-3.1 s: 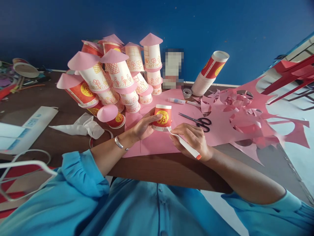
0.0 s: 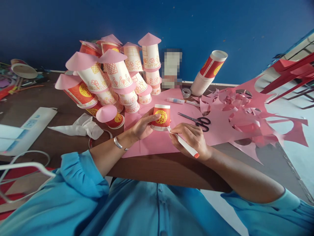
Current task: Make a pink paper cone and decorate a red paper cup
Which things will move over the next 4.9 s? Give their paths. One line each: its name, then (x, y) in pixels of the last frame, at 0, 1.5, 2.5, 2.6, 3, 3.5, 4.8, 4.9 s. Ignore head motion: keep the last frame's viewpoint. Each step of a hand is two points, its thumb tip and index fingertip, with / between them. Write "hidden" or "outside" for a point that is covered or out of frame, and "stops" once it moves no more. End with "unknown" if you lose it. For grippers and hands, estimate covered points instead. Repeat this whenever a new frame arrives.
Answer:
left hand: (161, 114)/(165, 112) (155, 109)/(166, 110) (160, 114)/(166, 113) (160, 114)/(166, 113) (160, 115)/(166, 112) (161, 115)/(166, 113) (162, 117)/(168, 115) (162, 117)/(167, 114)
right hand: (172, 131)/(172, 137) (169, 137)/(167, 135) (169, 135)/(169, 137) stops

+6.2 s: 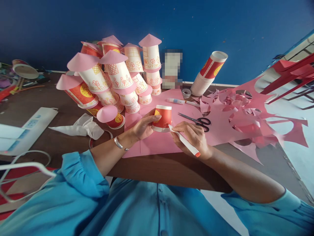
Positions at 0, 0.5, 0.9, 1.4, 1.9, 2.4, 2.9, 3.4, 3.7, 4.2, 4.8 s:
white marker with red end: (185, 142) (184, 142) (185, 142) (184, 144) (184, 145) (183, 147) stops
left hand: (162, 116)/(166, 114) (161, 116)/(165, 114) (160, 115)/(166, 114) (161, 115)/(166, 114) (161, 115)/(165, 114) (157, 111)/(164, 111) (159, 110)/(165, 112) (161, 112)/(164, 115) (159, 110)/(166, 113) (158, 109)/(166, 111) (161, 112)/(166, 111)
right hand: (172, 130)/(173, 135) (172, 131)/(172, 136) (173, 131)/(173, 136) (172, 132)/(172, 137) (171, 134)/(171, 139) (170, 138)/(168, 138) stops

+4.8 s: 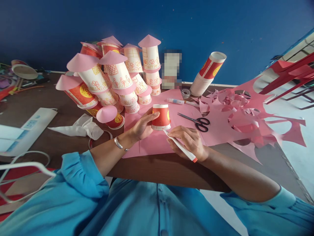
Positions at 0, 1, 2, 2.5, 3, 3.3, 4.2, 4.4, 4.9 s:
right hand: (169, 138)/(167, 139) (168, 138)/(166, 132) (168, 139)/(167, 137) (170, 136)/(169, 137) stops

